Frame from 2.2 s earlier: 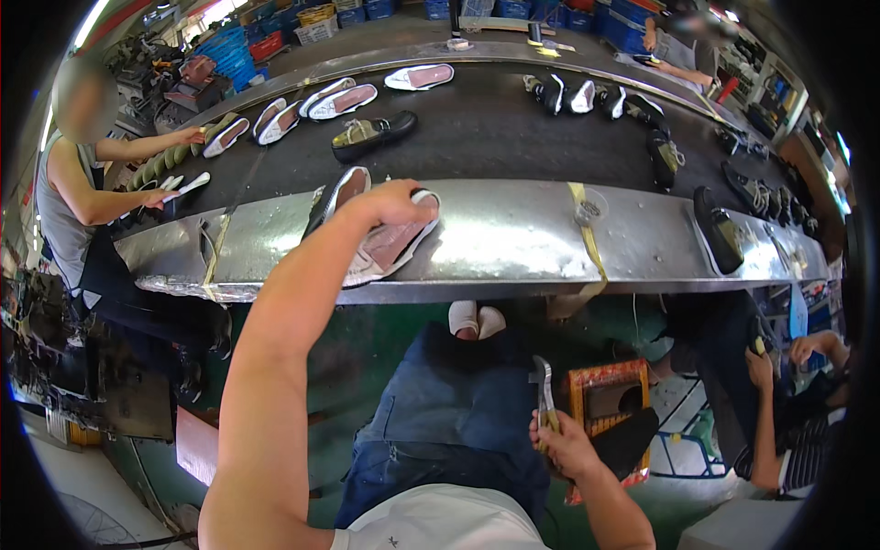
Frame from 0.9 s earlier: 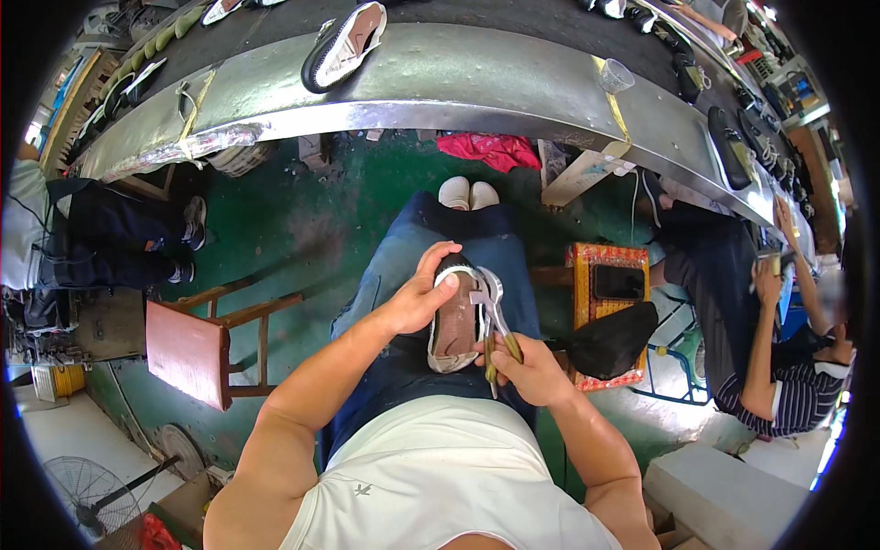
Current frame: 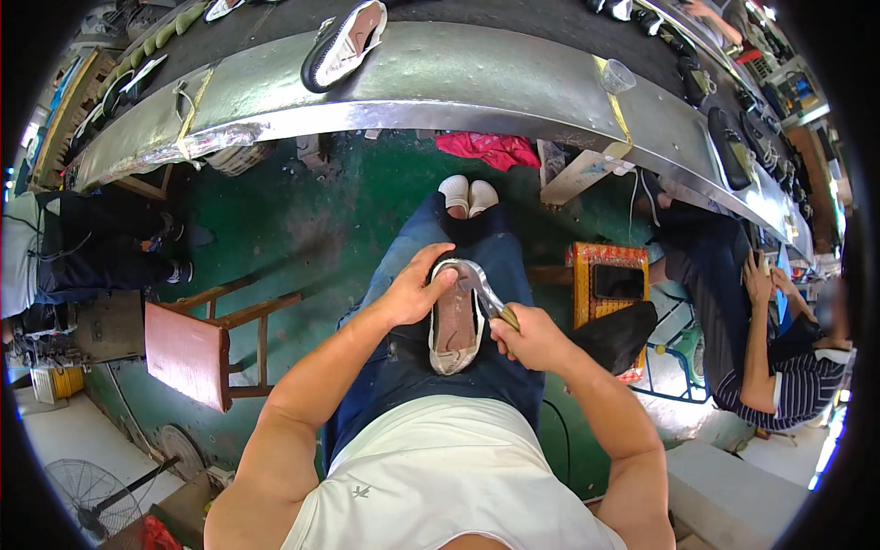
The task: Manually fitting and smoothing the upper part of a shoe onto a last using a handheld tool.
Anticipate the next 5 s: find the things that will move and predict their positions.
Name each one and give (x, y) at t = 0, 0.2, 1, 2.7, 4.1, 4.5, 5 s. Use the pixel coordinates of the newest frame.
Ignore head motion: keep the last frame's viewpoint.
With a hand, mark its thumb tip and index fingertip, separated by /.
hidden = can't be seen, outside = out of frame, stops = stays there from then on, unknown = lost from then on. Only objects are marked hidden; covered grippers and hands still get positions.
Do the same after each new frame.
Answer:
metal lasting pliers: (488, 296) (475, 289) (502, 343) (516, 277) (491, 351) (485, 346) (498, 339)
black loafer on a last: (455, 316) (451, 312) (452, 294) (490, 314) (485, 320) (475, 321) (479, 310)
left hand: (453, 275)/(450, 246) (442, 268)/(443, 243) (457, 315)/(441, 252) (477, 352)/(476, 282) (466, 364)/(445, 305) (439, 308)/(455, 308) (443, 309)/(444, 298)
right hand: (490, 328)/(493, 330) (478, 313)/(483, 304) (507, 370)/(509, 342) (489, 337)/(517, 283) (526, 370)/(523, 361) (508, 370)/(512, 359) (508, 368)/(515, 355)

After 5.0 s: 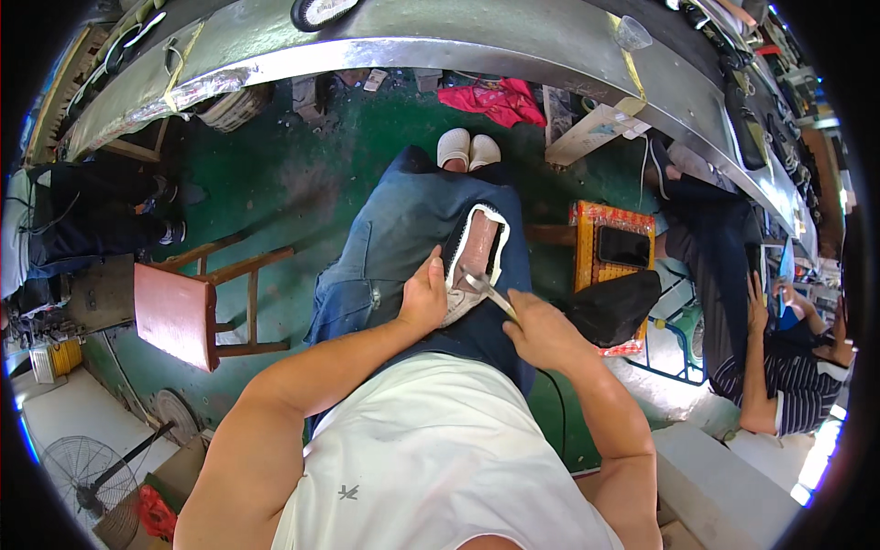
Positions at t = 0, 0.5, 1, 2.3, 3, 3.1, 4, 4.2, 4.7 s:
metal lasting pliers: (494, 296) (509, 289) (502, 253) (500, 239) (546, 277) (552, 281) (481, 293) (494, 302) (513, 268)
black loafer on a last: (474, 264) (483, 263) (480, 263) (446, 263) (464, 247) (473, 256) (466, 273) (475, 269) (481, 275)
left hand: (435, 261)/(438, 251) (465, 293)/(478, 258) (462, 294)/(481, 266) (418, 302)/(428, 240) (453, 268)/(488, 198) (485, 265)/(508, 189) (454, 262)/(450, 243) (464, 274)/(463, 237) (472, 286)/(479, 249)
right hand: (502, 327)/(511, 314) (524, 313)/(529, 308) (507, 273)/(516, 285) (503, 260)/(500, 282) (541, 293)/(530, 297) (541, 305)/(534, 301) (481, 321)/(486, 311) (490, 321)/(482, 323) (516, 278)/(512, 291)

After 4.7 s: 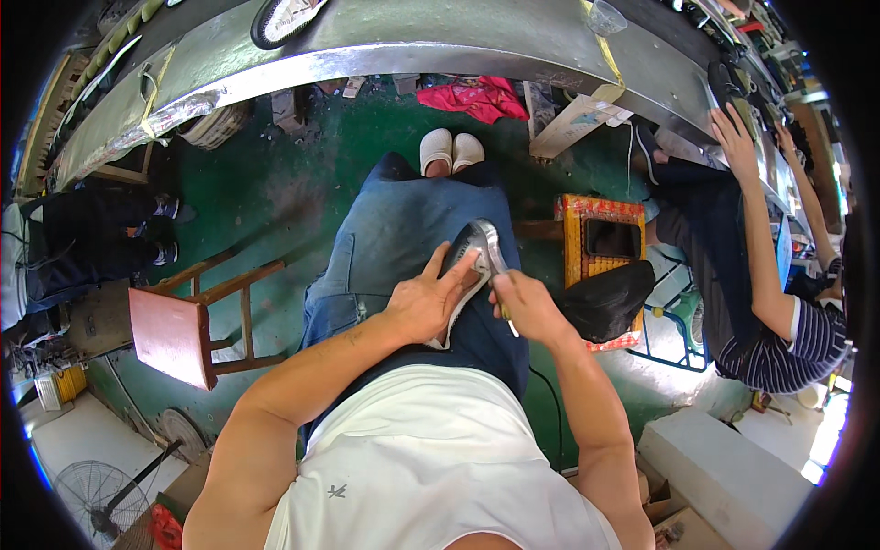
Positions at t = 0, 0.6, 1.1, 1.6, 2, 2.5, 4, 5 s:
metal lasting pliers: (496, 268) (474, 285) (517, 268) (530, 227) (530, 219) (511, 253) (460, 257) (487, 238)
black loafer on a last: (462, 279) (454, 277) (446, 138) outside outside outside outside hidden
black loafer on a last: (289, 19) (289, 19) (289, 19) (289, 19) (290, 22) (350, 126) (426, 268) (448, 264)
left hand: (455, 290)/(461, 252) (444, 318)/(430, 255) (448, 96)/(466, 116) outside outside (355, 63)/(367, 48) (420, 220)/(422, 198) (424, 280)/(424, 230)
right hand: (500, 279)/(498, 292) (486, 306)/(493, 313) (526, 279)/(504, 293) (543, 235)/(518, 256) (543, 225)/(516, 247) (521, 265)/(501, 281) (471, 286)/(480, 277) (475, 271)/(486, 267)

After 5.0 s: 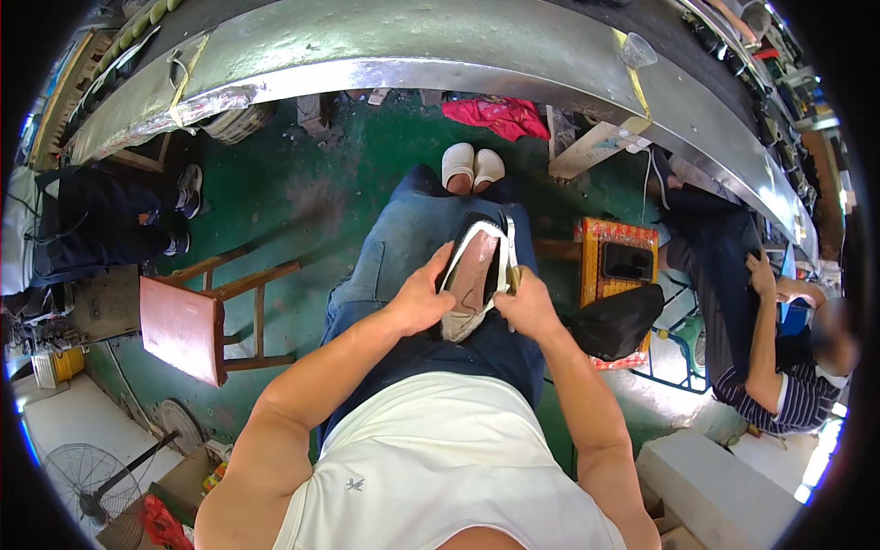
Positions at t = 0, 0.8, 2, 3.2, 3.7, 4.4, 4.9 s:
metal lasting pliers: (512, 257) (493, 297) (507, 278) (485, 287) (550, 288) (517, 308) (494, 300)
black loafer on a last: (472, 279) (480, 278) (476, 263) (470, 271) (468, 255) (474, 284) (472, 279)
left hand: (450, 294)/(451, 245) (464, 320)/(449, 261) (464, 278)/(465, 244) (462, 308)/(439, 255) (473, 267)/(462, 196) (456, 264)/(458, 249) (466, 276)/(447, 243)
right hand: (498, 288)/(508, 285) (526, 320)/(525, 309) (517, 304)/(522, 309) (495, 304)/(505, 317) (545, 308)/(535, 316) (525, 329)/(530, 319) (495, 325)/(504, 320)

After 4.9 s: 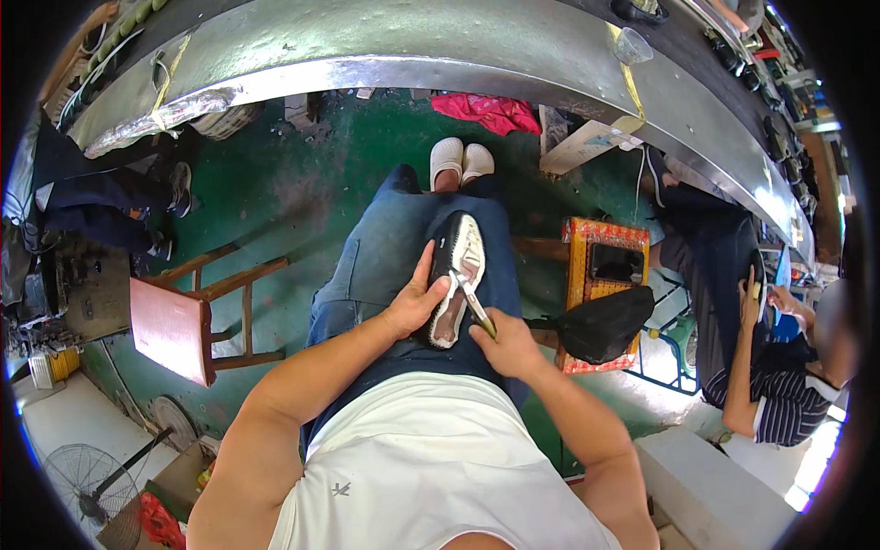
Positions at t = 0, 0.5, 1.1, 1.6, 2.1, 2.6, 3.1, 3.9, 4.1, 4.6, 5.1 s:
metal lasting pliers: (474, 302) (488, 291) (494, 258) (485, 284) (509, 252) (671, 94) (666, 96) (667, 108) (661, 98) (656, 85) (493, 293)
black loafer on a last: (455, 279) (459, 275) (463, 276) (459, 283) (455, 281) (467, 75) outside outside stops
black loafer on a last: hidden hidden hidden hidden hidden outside outside outside outside (414, 42) (447, 261)
left hand: (446, 278)/(428, 243) (451, 284)/(437, 241) (459, 284)/(462, 245) (452, 310)/(423, 255) (459, 274)/(429, 243) (468, 43)/(451, 43) outside outside outside (397, 40)/(397, 12) (442, 236)/(440, 199)
right hand: (476, 328)/(485, 322) (489, 316)/(496, 313) (499, 263)/(497, 279) (489, 303)/(506, 303) (523, 281)/(533, 272) (669, 105)/(683, 104) (667, 106)/(682, 104) (666, 120)/(681, 114) (663, 112)/(677, 107) (660, 99)/(675, 96) (490, 321)/(485, 314)

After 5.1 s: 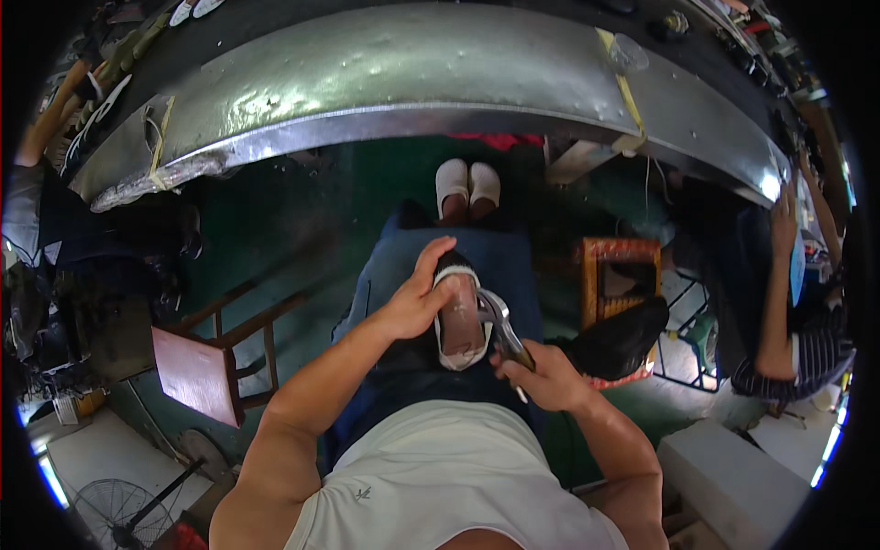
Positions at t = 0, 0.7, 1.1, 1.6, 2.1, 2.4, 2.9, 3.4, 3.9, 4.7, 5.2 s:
metal lasting pliers: (506, 334) (489, 289) (507, 337) (526, 341) (526, 315) (529, 284) (526, 321) (494, 364) (490, 366) (492, 355) (503, 323)
black loafer on a last: (459, 312) (456, 317) (464, 317) (483, 389) (488, 353) (484, 325) (473, 340) (480, 336) (478, 335) (465, 320) (470, 328)
left hand: (452, 282)/(448, 243) (455, 270)/(462, 243) (467, 282)/(461, 243) (478, 410)/(475, 347) (480, 379)/(479, 310) (476, 339)/(459, 285) (450, 352)/(468, 317) (469, 374)/(450, 316) (471, 371)/(445, 315) (432, 313)/(437, 305) (462, 334)/(458, 302)
right hand: (504, 362)/(500, 354) (491, 315)/(500, 309) (514, 356)/(515, 337) (499, 365)/(501, 348) (486, 379)/(513, 314) (488, 342)/(520, 295) (508, 358)/(515, 338) (529, 373)/(521, 350) (513, 387)/(515, 371) (495, 378)/(503, 372) (510, 350)/(513, 345)

